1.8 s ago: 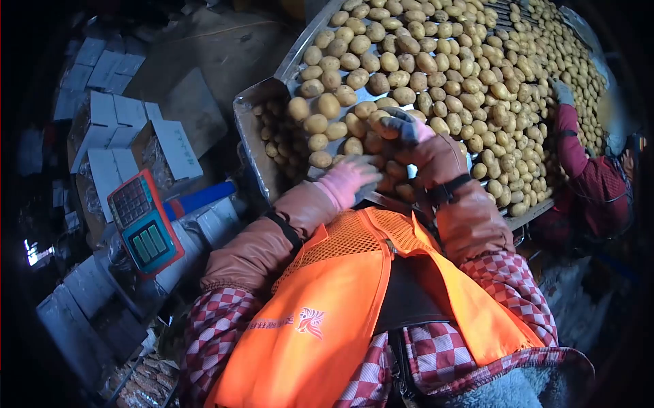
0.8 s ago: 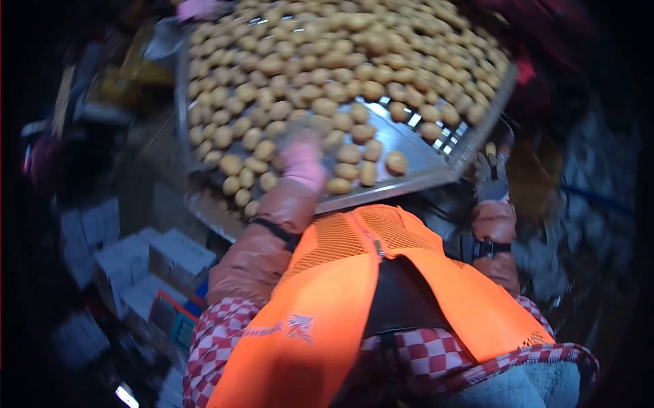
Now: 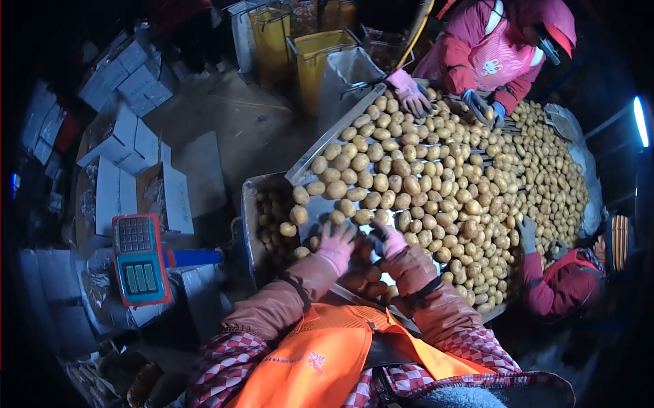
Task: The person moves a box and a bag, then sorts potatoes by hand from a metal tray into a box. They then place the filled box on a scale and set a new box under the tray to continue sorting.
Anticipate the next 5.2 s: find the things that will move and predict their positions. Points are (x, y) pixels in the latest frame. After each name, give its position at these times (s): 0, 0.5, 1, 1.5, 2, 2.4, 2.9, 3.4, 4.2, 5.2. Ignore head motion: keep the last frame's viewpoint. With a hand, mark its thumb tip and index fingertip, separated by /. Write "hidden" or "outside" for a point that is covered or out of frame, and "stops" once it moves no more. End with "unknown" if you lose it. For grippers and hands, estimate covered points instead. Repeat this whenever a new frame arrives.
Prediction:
left hand: (347, 255)/(358, 237) (321, 247)/(320, 228) (355, 278)/(366, 262) (337, 227)/(335, 215) (376, 211)/(374, 189) (307, 241)/(310, 226) (345, 285)/(351, 259) (331, 279)/(331, 263) (228, 283)/(226, 274) (261, 251)/(250, 251)
right hand: (369, 238)/(375, 218) (351, 234)/(350, 214) (390, 248)/(388, 235) (391, 276)/(408, 249) (417, 279)/(421, 266) (399, 283)/(407, 264) (377, 275)/(385, 250) (379, 268)/(373, 272) (340, 215)/(353, 196) (331, 231)/(336, 217)

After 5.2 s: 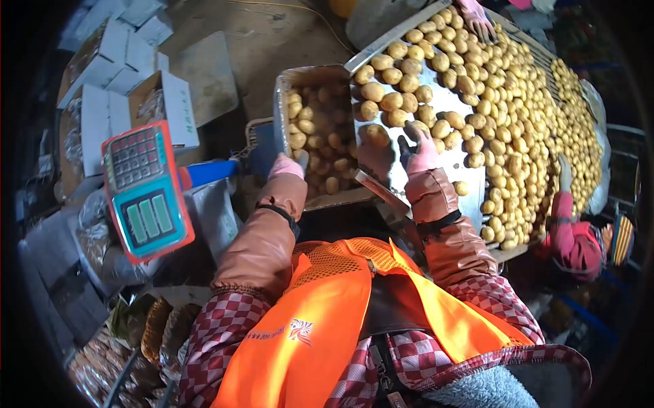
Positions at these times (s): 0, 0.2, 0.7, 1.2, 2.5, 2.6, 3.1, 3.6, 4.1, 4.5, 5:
plastic-lined cardboard box of potatoes: (319, 135) (321, 135) (301, 146) (304, 140) (304, 140) (304, 140) (292, 149) (298, 147) (298, 141) stops
left hand: (299, 157)/(283, 158) (282, 153)/(276, 155) (264, 159)/(254, 152) (330, 131)/(326, 117) (308, 174)/(308, 160) (306, 197)/(303, 187) (258, 179)/(249, 188) (267, 181)/(257, 185) (281, 169)/(283, 150) (305, 170)/(296, 164) (409, 150)/(423, 142)
right hand: (400, 138)/(407, 123) (385, 148)/(391, 123) (353, 153)/(355, 133) (384, 151)/(383, 131) (355, 211)/(352, 219) (355, 218)/(359, 219) (353, 215)/(359, 212) (352, 212)/(358, 209) (355, 216)/(361, 214) (339, 210)/(343, 191) (468, 199)/(488, 189)

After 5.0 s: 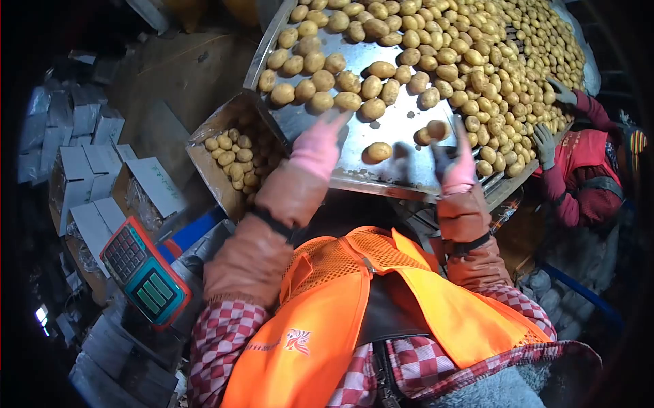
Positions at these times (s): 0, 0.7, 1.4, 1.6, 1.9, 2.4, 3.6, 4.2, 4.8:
pair of small yellow potatoes: hidden hidden hidden hidden hidden (398, 209) (458, 214) hidden hidden
left hand: (333, 132)/(345, 114) (275, 189)/(239, 178) (229, 239)/(220, 237) (224, 223)/(217, 221) (217, 213)/(211, 210) (324, 221)/(316, 200) (295, 251)/(292, 243) (278, 274)/(278, 263) (265, 322)/(265, 319)
right hand: (430, 147)/(448, 125) (384, 147)/(379, 127) (302, 199)/(297, 184) (310, 210)/(300, 191) (326, 211)/(320, 192) (395, 180)/(382, 175) (473, 208)/(453, 199) (450, 167)/(453, 157) (418, 132)/(415, 110)

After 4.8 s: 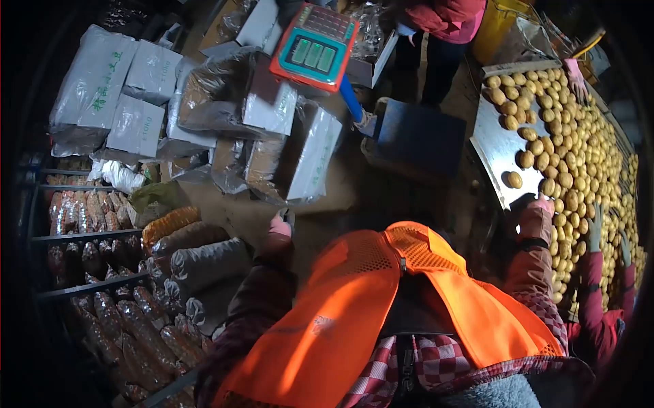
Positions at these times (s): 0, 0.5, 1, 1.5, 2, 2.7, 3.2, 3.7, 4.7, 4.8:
cardboard box with clear plastic bag liner: (233, 97) (237, 90) (254, 166) (397, 161) (442, 122) (494, 98) (494, 98) (494, 98) (426, 129) (428, 128)
pair of small yellow potatoes: hidden hidden (502, 218) (523, 228) (527, 265) hidden hidden hidden hidden hidden
left hand: (286, 210)/(287, 210) (224, 116)/(229, 118) (248, 220)/(251, 219) (353, 186)/(344, 181) (410, 136)/(407, 132) (490, 125)/(495, 111) (546, 177)/(560, 176) (529, 95)/(531, 91) (452, 80)/(456, 74) (450, 78)/(454, 71)
right hand: (534, 204)/(541, 191) (541, 232)/(542, 228) (511, 219)/(507, 204) (534, 227)/(529, 211) (538, 264)/(537, 251) (553, 251)/(565, 250) (556, 197)/(561, 189) (547, 189)/(557, 179) (502, 136)/(508, 116) (498, 138)/(501, 121)

